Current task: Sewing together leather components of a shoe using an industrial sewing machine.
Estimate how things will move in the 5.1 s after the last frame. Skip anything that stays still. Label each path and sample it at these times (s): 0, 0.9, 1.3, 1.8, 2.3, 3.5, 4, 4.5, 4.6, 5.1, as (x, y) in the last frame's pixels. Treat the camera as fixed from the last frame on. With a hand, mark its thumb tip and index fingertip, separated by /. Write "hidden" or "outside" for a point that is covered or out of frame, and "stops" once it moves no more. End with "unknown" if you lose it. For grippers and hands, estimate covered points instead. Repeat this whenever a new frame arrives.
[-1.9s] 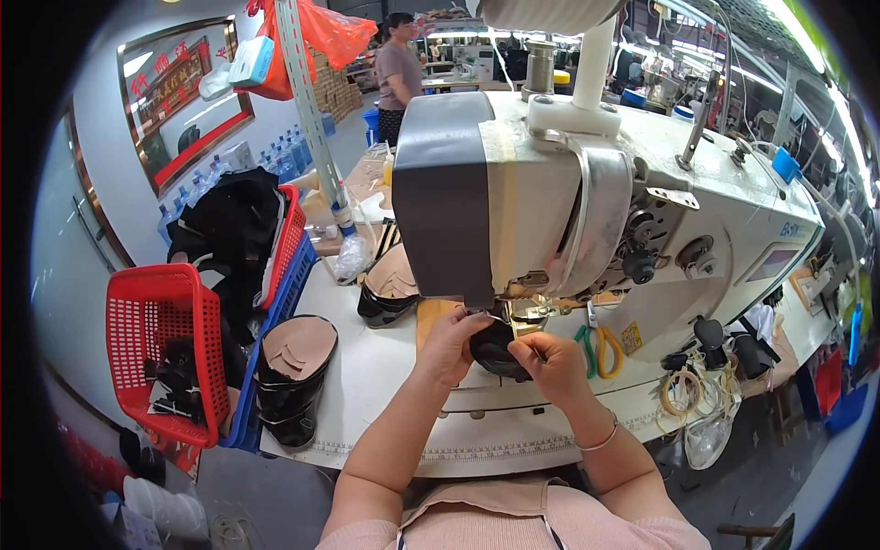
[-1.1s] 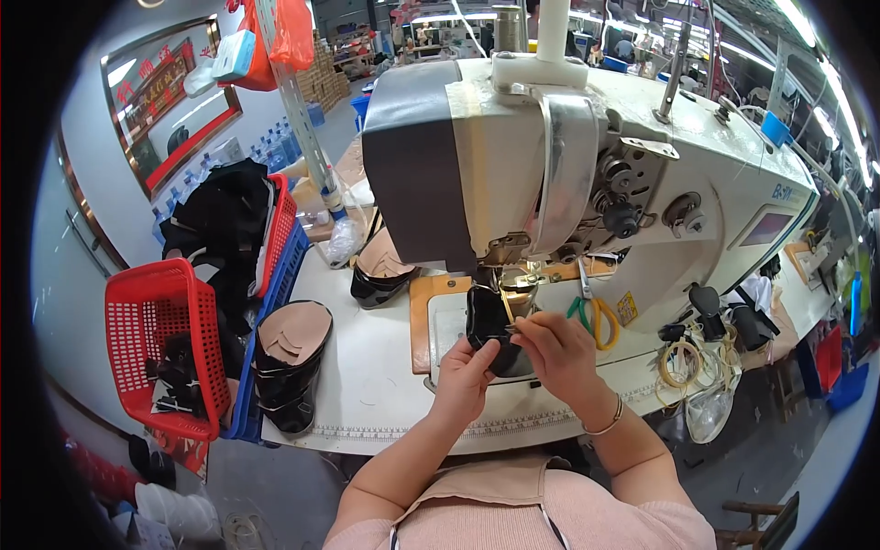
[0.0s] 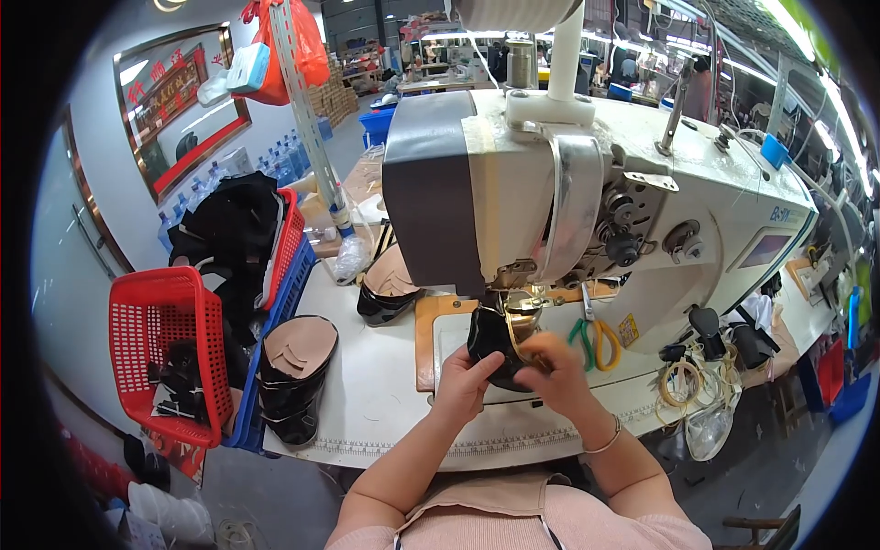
black patent shoe upper with tan lining: (495, 346) (494, 353) (503, 357) (503, 356) (517, 359) (385, 267) stops
black patent shoe upper with tan lining: (298, 351) (298, 351) (298, 351) (298, 351) (298, 351) (303, 308) (515, 417) (532, 356) (514, 342) (506, 361)
left hand: (497, 355)/(498, 343) (492, 325)/(491, 319) (491, 322)/(488, 310) (488, 313)/(484, 300) (475, 315)/(484, 293) (274, 303)/(274, 295) (478, 380)/(479, 368) (512, 358)/(514, 358) (502, 337)/(502, 339) (484, 318)/(481, 319)
right hand: (522, 365)/(529, 353) (509, 357)/(524, 343) (550, 311)/(559, 304) (564, 313)/(565, 306) (563, 356)/(540, 356) (550, 360)/(538, 360) (513, 405)/(503, 399) (578, 325)/(570, 303) (564, 306)/(556, 285) (539, 298)/(544, 292)

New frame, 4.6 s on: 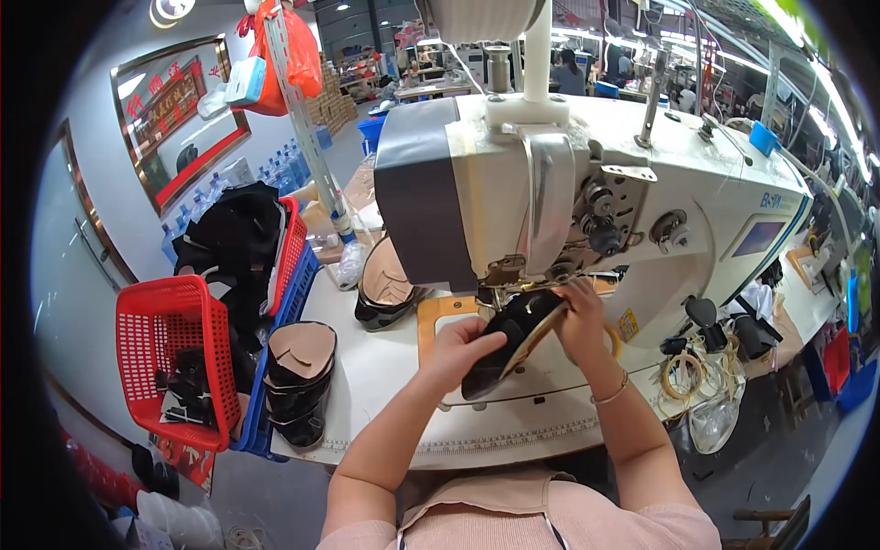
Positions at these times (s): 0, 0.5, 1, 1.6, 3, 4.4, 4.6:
black patent shoe upper with tan lining: (514, 341) (507, 359) (478, 341) (502, 331) (501, 334) (495, 335) (493, 337)
small dark thread snips: hidden hidden hidden (571, 324) hidden (547, 378) (540, 383)
left hand: (503, 336)/(503, 338) (485, 319)/(482, 320) (480, 303)/(479, 283) (475, 319)/(477, 314) (487, 308)/(487, 295) (502, 363)/(491, 332) (501, 364)/(489, 337)
right hand: (563, 305)/(554, 285) (539, 298)/(543, 292) (555, 305)/(554, 290) (549, 315)/(560, 303) (512, 343)/(516, 299) (519, 373)/(530, 368) (516, 372)/(529, 367)

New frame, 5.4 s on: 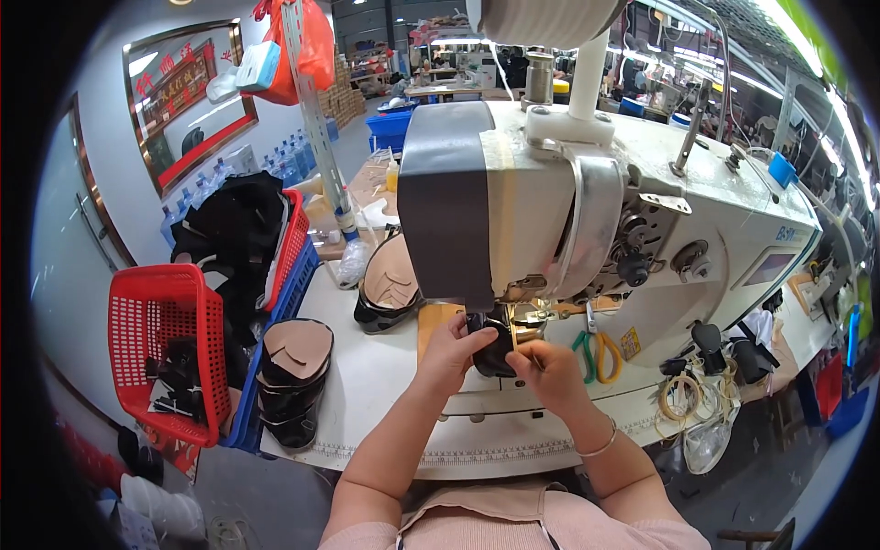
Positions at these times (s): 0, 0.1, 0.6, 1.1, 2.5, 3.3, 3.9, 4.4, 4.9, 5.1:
black patent shoe upper with tan lining: (494, 345) (493, 345) (498, 354) (497, 359) (508, 368) (520, 372) (521, 371) (525, 370) (516, 365) (501, 363)
small dark thread snips: (536, 363) (537, 362) (539, 354) hidden hidden hidden hidden (571, 325) (569, 329) (563, 343)
left hand: (491, 331)/(487, 318) (491, 331)/(487, 318) (488, 334)/(484, 319) (497, 355)/(488, 344) (506, 367)/(495, 353) (503, 360)/(506, 346) (506, 354)/(501, 345) (497, 347)/(488, 348) (493, 328)/(491, 315) (488, 321)/(490, 306)
right hand: (510, 359)/(514, 363) (513, 362)/(516, 361) (511, 358)/(509, 358) (516, 371)/(519, 364) (542, 347)/(554, 344) (546, 338)/(552, 337) (537, 350)/(549, 345) (541, 337)/(550, 341) (538, 332)/(549, 340) (532, 339)/(546, 348)

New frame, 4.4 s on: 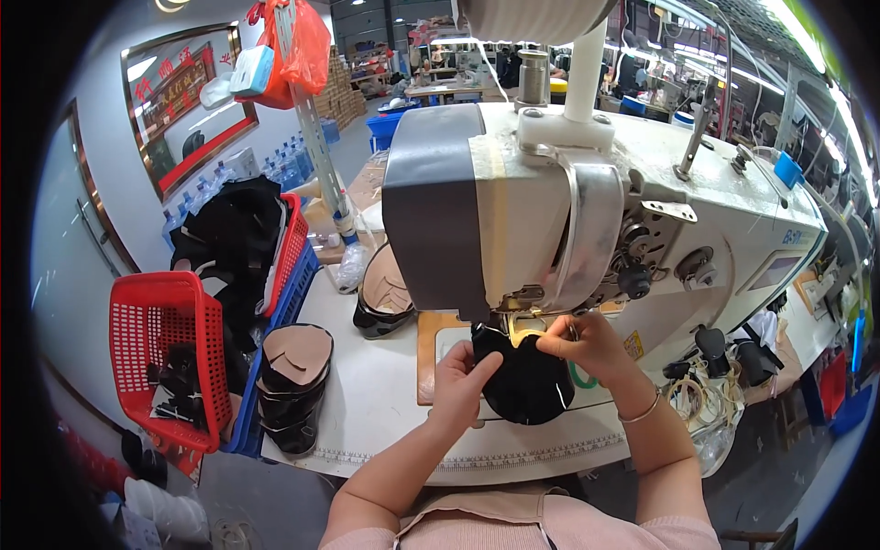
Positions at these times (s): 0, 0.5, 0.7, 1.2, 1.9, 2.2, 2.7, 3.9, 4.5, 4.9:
black patent shoe upper with tan lining: (525, 377) (517, 372) (501, 370) (488, 362) (491, 354) (510, 351) (515, 356) (492, 344) (472, 351) (484, 349)
small dark thread snips: (572, 330) (570, 334) (564, 349) hidden hidden hidden hidden hidden hidden (548, 395)
left hand: (497, 354)/(488, 354) (493, 334)/(491, 321) (488, 326)/(490, 311) (484, 371)/(481, 350) (469, 336)/(451, 299) (507, 368)/(503, 344) (492, 356)/(503, 342) (467, 336)/(464, 315) (475, 350)/(458, 315) (478, 346)/(463, 324)
right hand: (542, 343)/(551, 347) (539, 338)/(550, 345) (533, 345)/(548, 354) (524, 360)/(537, 368) (557, 352)/(538, 326) (552, 360)/(539, 332) (557, 367)/(538, 338) (558, 326)/(569, 316) (504, 370)/(514, 344) (518, 382)/(544, 352)

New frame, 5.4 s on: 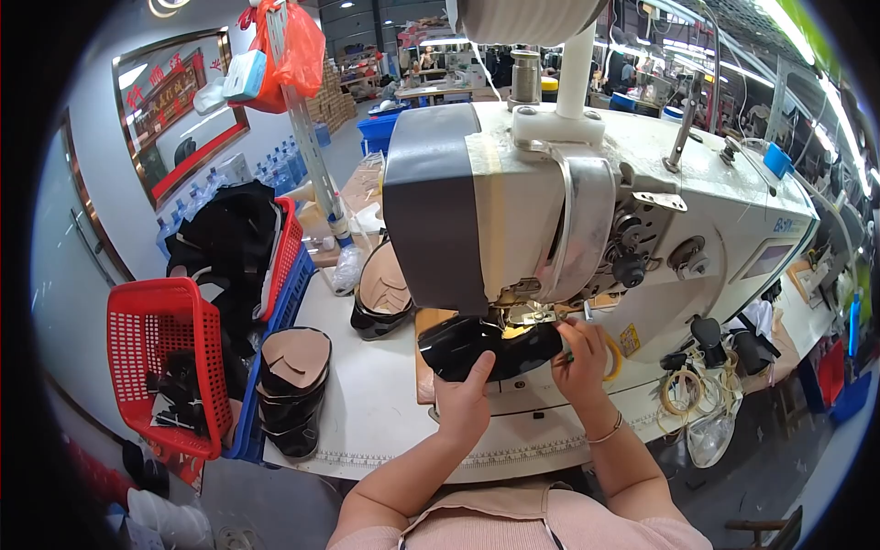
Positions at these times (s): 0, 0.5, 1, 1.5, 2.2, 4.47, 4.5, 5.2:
black patent shoe upper with tan lining: (488, 348) (500, 349) (489, 354) (489, 342) (491, 342) (507, 362) (507, 363) (497, 353)
small dark thread snips: (565, 357) (589, 348) hidden hidden hidden hidden hidden (546, 391)
left hand: (487, 351)/(473, 343) (481, 356)/(474, 337) (495, 365)/(484, 344) (481, 349)/(472, 327) (496, 346)/(487, 325) (492, 375)/(493, 351) (493, 376)/(493, 352) (495, 360)/(493, 338)
right hand: (567, 346)/(562, 325) (566, 346)/(563, 314) (555, 334)/(532, 323) (556, 348)/(540, 331) (552, 354)/(548, 337) (551, 333)/(573, 305) (546, 333)/(565, 309) (520, 388)/(530, 381)

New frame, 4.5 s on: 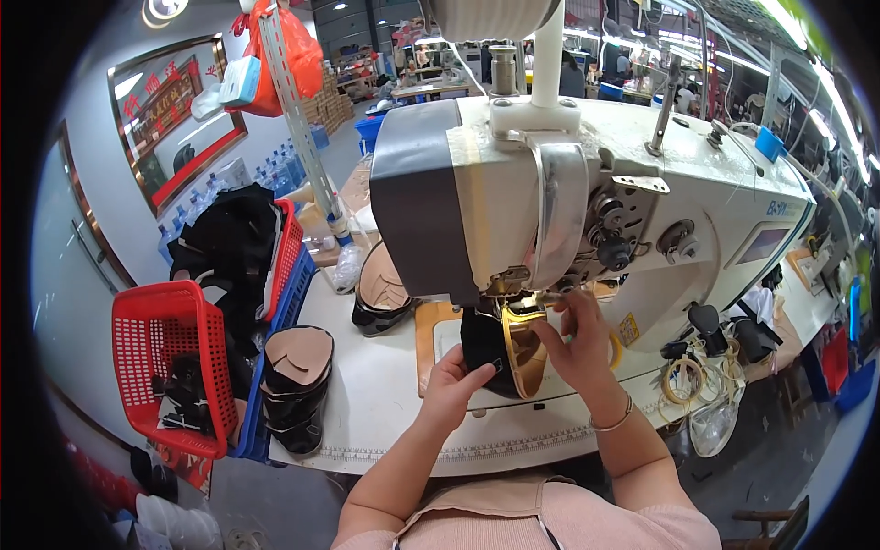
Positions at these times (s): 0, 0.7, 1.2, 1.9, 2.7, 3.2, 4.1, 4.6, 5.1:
black patent shoe upper with tan lining: (500, 352) (492, 343) (491, 342) (499, 337) (328, 219) (386, 273) (310, 270) stops
black patent shoe upper with tan lining: (298, 357) (298, 357) (298, 357) (298, 357) (298, 357) (298, 357) (301, 362) (277, 313) (482, 416)
stack of black and tan shoe uppers: (381, 298) (381, 298) (381, 298) (381, 298) (381, 298) (386, 290) (316, 281) stops
left hand: (491, 368)/(490, 344) (492, 352)/(489, 331) (485, 325)/(482, 307) (479, 339)/(482, 340) (366, 261)/(368, 259) (406, 332)/(391, 304) (281, 341)/(277, 335) (281, 332)/(282, 320) (471, 411)/(493, 404)
right hand: (541, 324)/(559, 299) (517, 379)/(526, 371) (510, 355)/(520, 350) (567, 304)/(567, 300) (582, 413)/(573, 401) (571, 419)/(561, 407) (571, 419)/(560, 409) (541, 418)/(528, 407) (531, 392)/(529, 379)

